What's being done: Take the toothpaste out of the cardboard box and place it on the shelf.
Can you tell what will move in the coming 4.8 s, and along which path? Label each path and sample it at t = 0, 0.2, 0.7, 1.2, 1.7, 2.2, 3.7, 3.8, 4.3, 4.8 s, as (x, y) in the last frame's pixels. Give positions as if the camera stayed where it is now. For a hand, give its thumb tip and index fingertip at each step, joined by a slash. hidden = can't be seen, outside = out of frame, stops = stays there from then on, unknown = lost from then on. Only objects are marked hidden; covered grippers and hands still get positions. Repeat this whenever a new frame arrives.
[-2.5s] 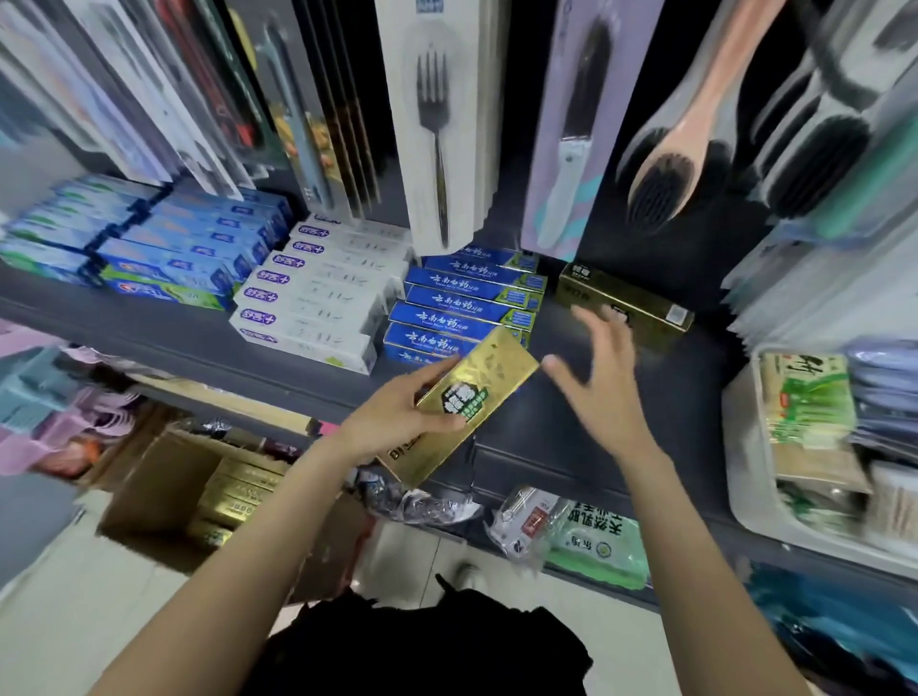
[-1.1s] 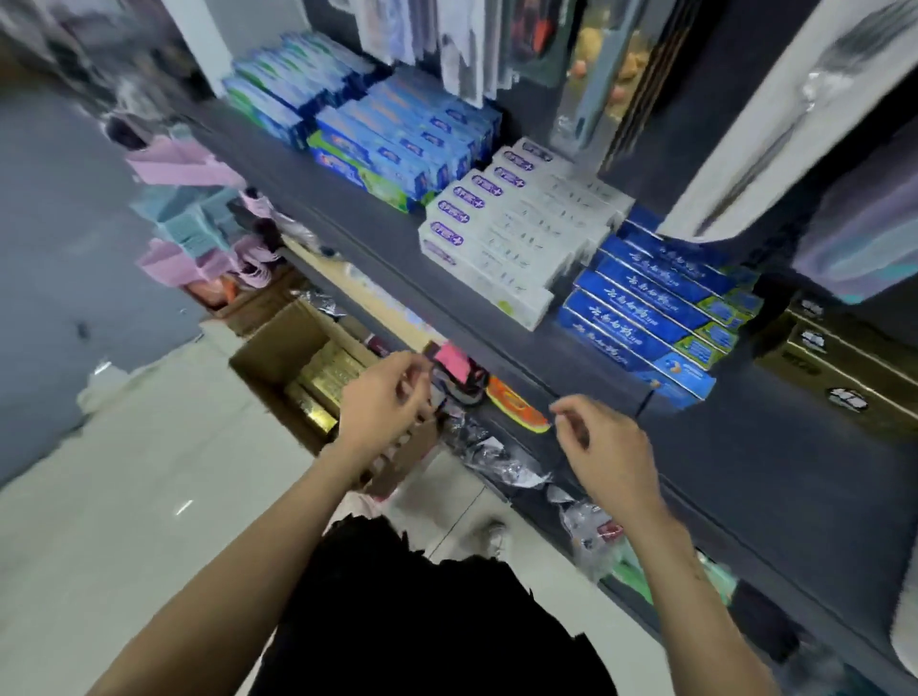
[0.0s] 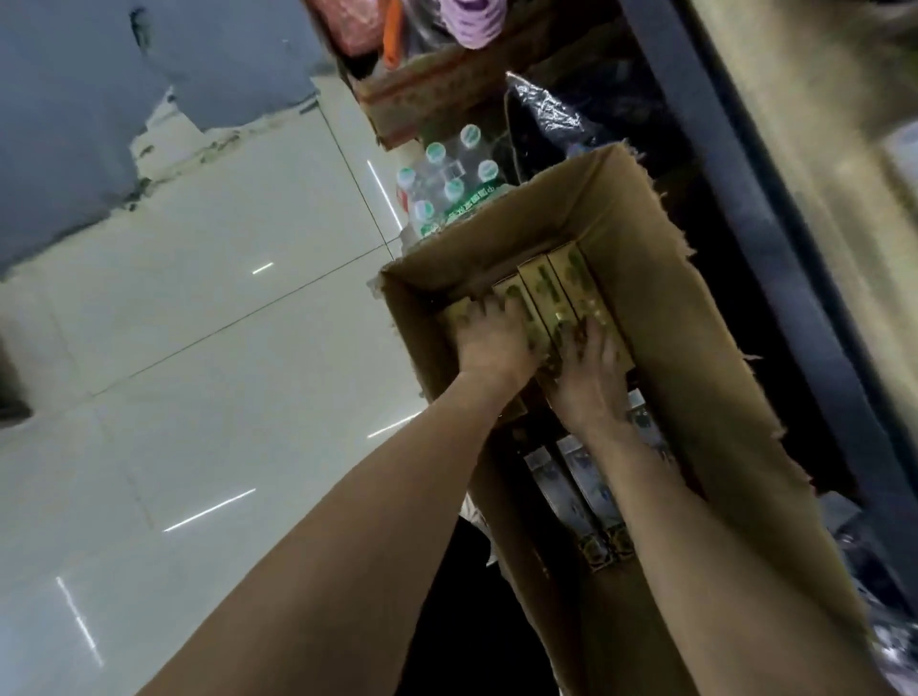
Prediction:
gold toothpaste box: (549, 301) (549, 301) (549, 301) (549, 301) (532, 329) (798, 585) hidden hidden hidden hidden
gold toothpaste box: (519, 316) (519, 316) (545, 368) (522, 348) (504, 341) (561, 485) hidden hidden hidden hidden
left hand: (537, 337)/(507, 287) (553, 318)/(512, 263) (551, 334)/(503, 289) (549, 330)/(483, 304) (543, 337)/(477, 292) (608, 396)/(501, 327) unknown
right hand: (555, 375)/(571, 321) (552, 385)/(571, 339) (566, 352)/(576, 313) (561, 348)/(577, 306) (544, 350)/(558, 307) (802, 604)/(843, 533) unknown

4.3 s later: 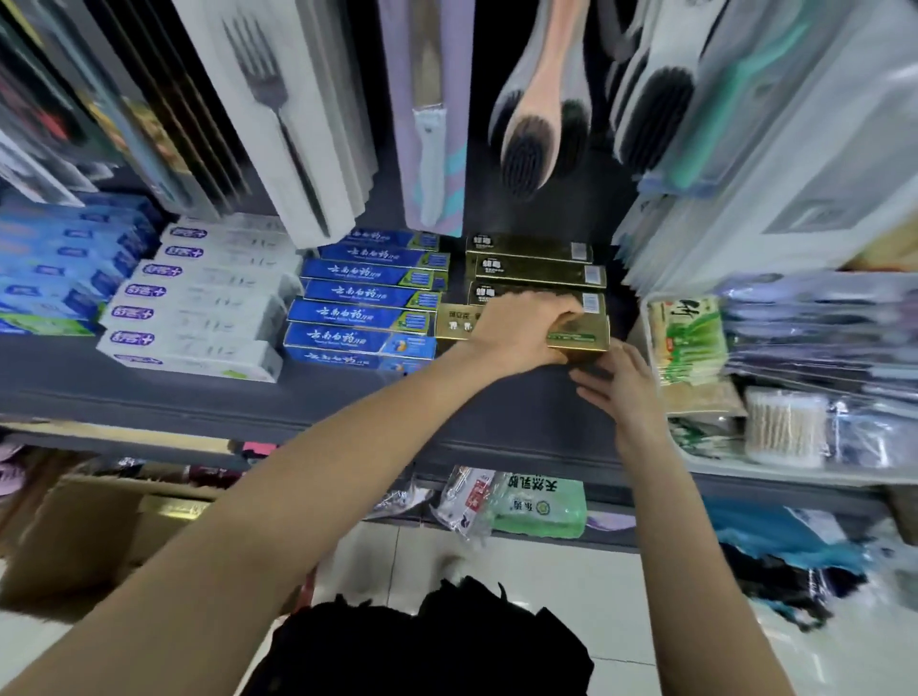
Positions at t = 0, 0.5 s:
left hand: (571, 350)/(582, 304) (466, 344)/(468, 311)
right hand: (610, 343)/(592, 340) (568, 348)/(572, 330)

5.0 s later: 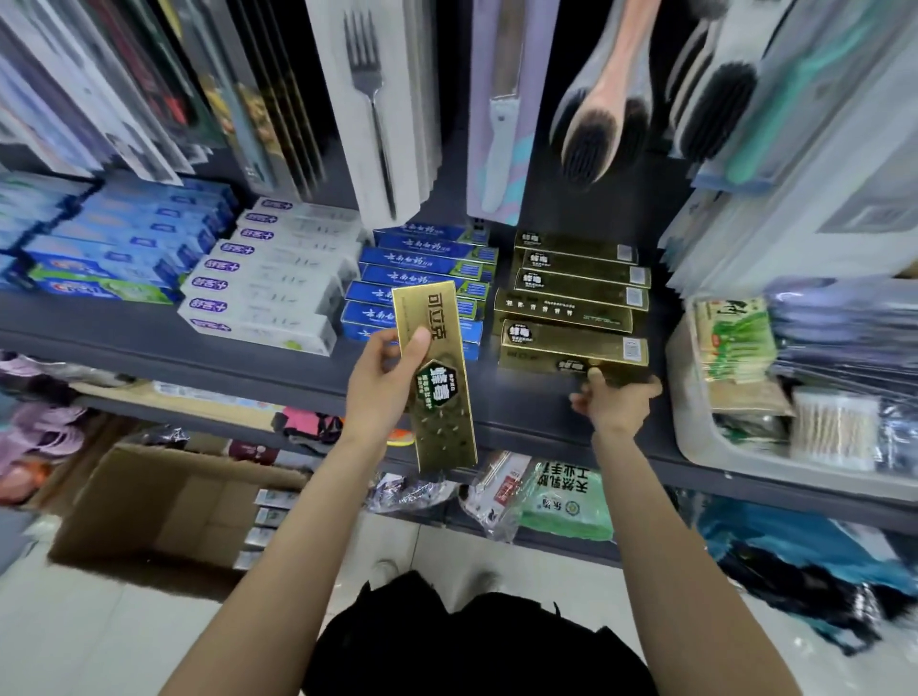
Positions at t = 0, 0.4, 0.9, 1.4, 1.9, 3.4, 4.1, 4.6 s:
gold toothpaste box: (436, 376) (478, 358) (555, 365) (565, 367) stops
black toothpaste box: (277, 499) (277, 499) (277, 499) (277, 499) (277, 499) (273, 505) (39, 496) (113, 495)
black toothpaste box: (271, 518) (271, 518) (271, 518) (271, 518) (271, 518) (260, 528) outside (43, 480)
left hand: (422, 327)/(418, 338) (466, 313)/(457, 326) (478, 411)/(459, 368) (252, 483)/(264, 475) (53, 589)/(31, 588) (128, 569)/(83, 569) (31, 515)/(39, 474) (89, 496)/(97, 397)
right hand: (596, 371)/(645, 375) (562, 352)/(594, 317) (588, 397)/(569, 353) (379, 467)/(368, 459) (201, 518)/(196, 504) (253, 534)/(238, 514) (18, 444)/(58, 394) (155, 383)/(157, 381)

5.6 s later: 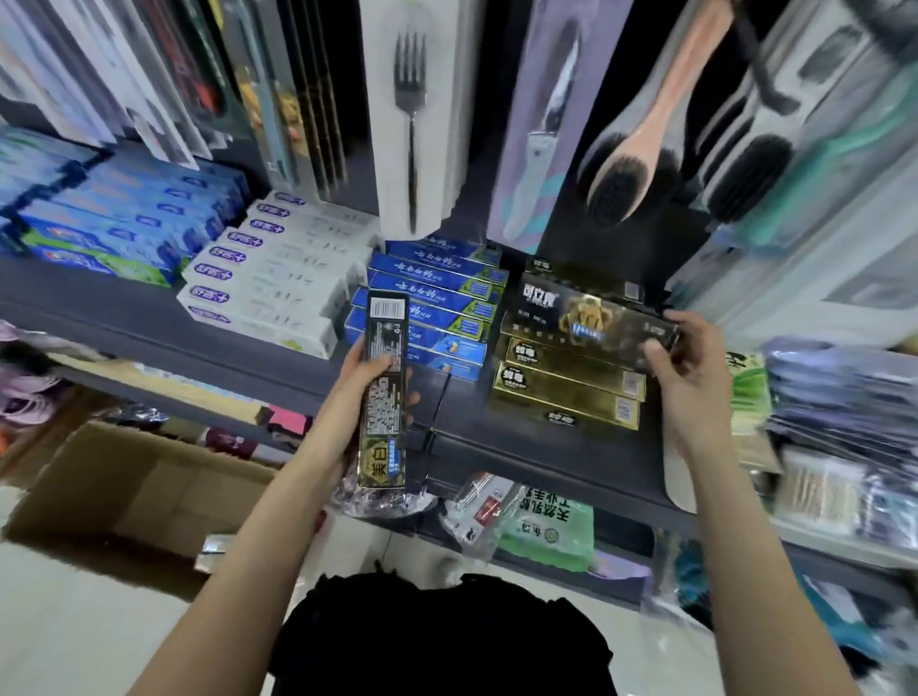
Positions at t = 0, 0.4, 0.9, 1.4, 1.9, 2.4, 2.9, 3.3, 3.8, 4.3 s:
black toothpaste box: (592, 321) (588, 273) (607, 257) stops
black toothpaste box: (383, 389) (468, 394) (579, 358) (605, 308) (592, 286) hidden hidden hidden hidden hidden
black toothpaste box: (219, 544) (219, 544) (219, 544) (219, 544) (219, 544) (219, 544) (219, 544) (228, 542) (78, 479) (43, 466)
black toothpaste box: (211, 563) (211, 563) (211, 563) (211, 563) (211, 563) (211, 563) (211, 563) (228, 566) (103, 485) outside
left hand: (391, 361)/(389, 342) (485, 363)/(451, 331) (571, 419)/(566, 317) (546, 338)/(612, 316) (539, 398)/(537, 355) (144, 569)/(134, 553) (86, 551)/(37, 561) (104, 565)/(59, 560) (91, 506)/(71, 481) outside
right hand: (647, 343)/(658, 313) (644, 315)/(646, 278) (577, 379)/(622, 336) (631, 351)/(644, 301) (618, 318)/(631, 283) (317, 496)/(309, 485) (179, 543)/(170, 524) (229, 578)/(205, 543) (54, 491)/(106, 426) (27, 436)/(61, 370)

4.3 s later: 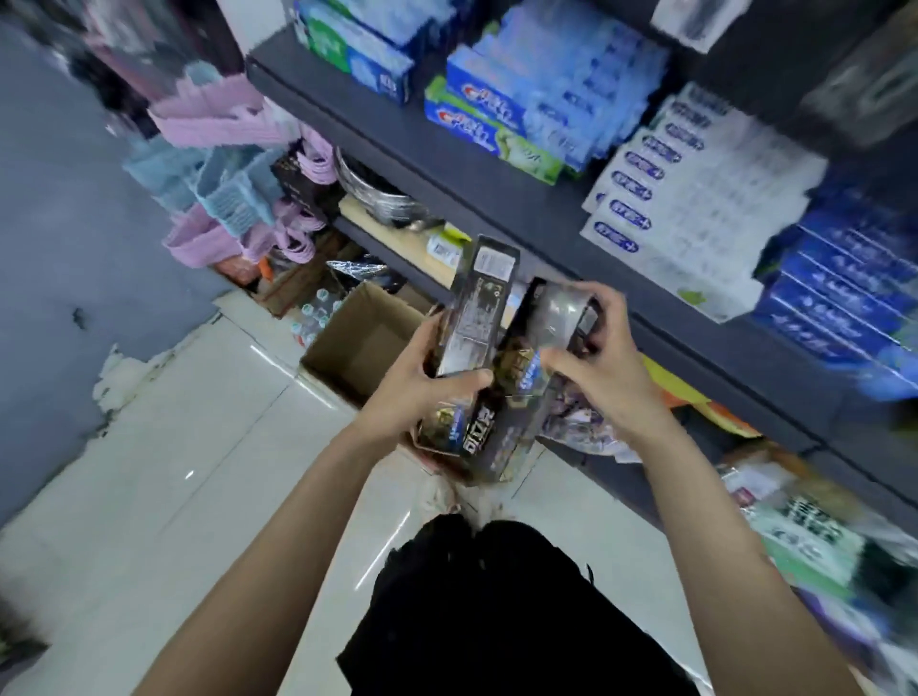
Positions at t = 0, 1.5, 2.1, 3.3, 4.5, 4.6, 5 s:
black toothpaste box: (528, 380) outside outside hidden hidden hidden hidden
black toothpaste box: (469, 344) outside outside hidden hidden hidden hidden
left hand: (502, 384)/(467, 313) outside outside (237, 58)/(233, 15) outside outside outside
right hand: (532, 350)/(564, 287) outside outside (379, 92)/(383, 52) outside outside outside

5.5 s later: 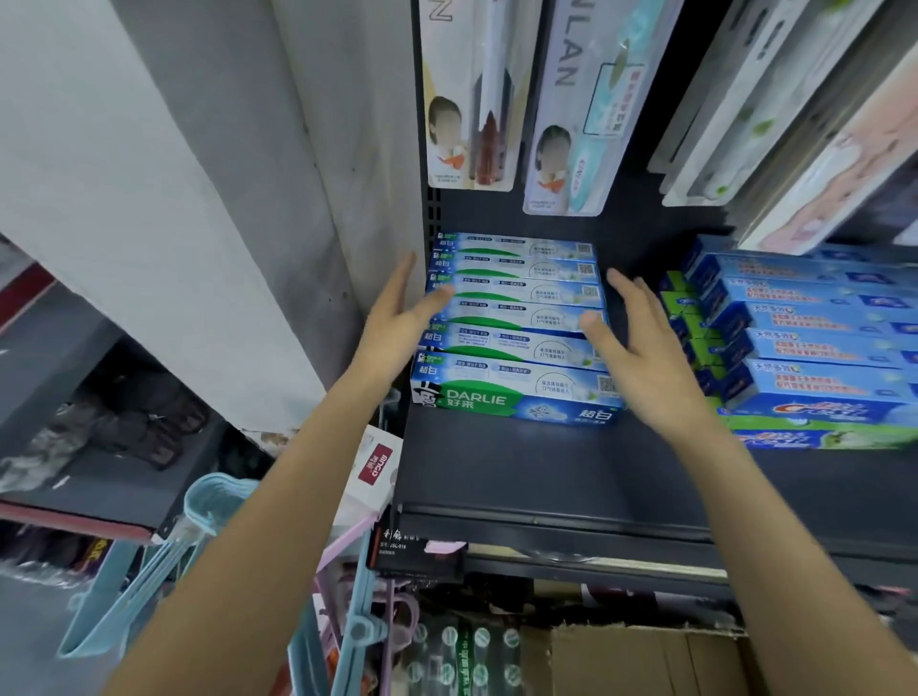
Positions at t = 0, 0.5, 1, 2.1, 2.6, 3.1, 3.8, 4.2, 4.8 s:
stack of blue-green Darlie toothpaste boxes: (514, 330) (511, 324) (514, 324) (533, 326) stops
stack of blue Crest toothpaste boxes: (803, 344) (803, 344) (803, 344) (803, 344) (812, 343) (803, 340) (763, 334) (750, 333) (726, 334)
left hand: (457, 291)/(413, 251) (479, 390)/(453, 306) (483, 391)/(463, 295) (803, 457)/(791, 332) (738, 425)/(781, 337) (759, 427)/(787, 336) (724, 417)/(745, 328) (727, 415)/(746, 326) (730, 412)/(741, 308)
right hand: (587, 309)/(608, 261) (565, 343)/(587, 294) (559, 316)/(581, 278) outside outside (906, 372)/outside (884, 283)/(887, 264) (837, 287)/(860, 252) (793, 281)/(809, 239)

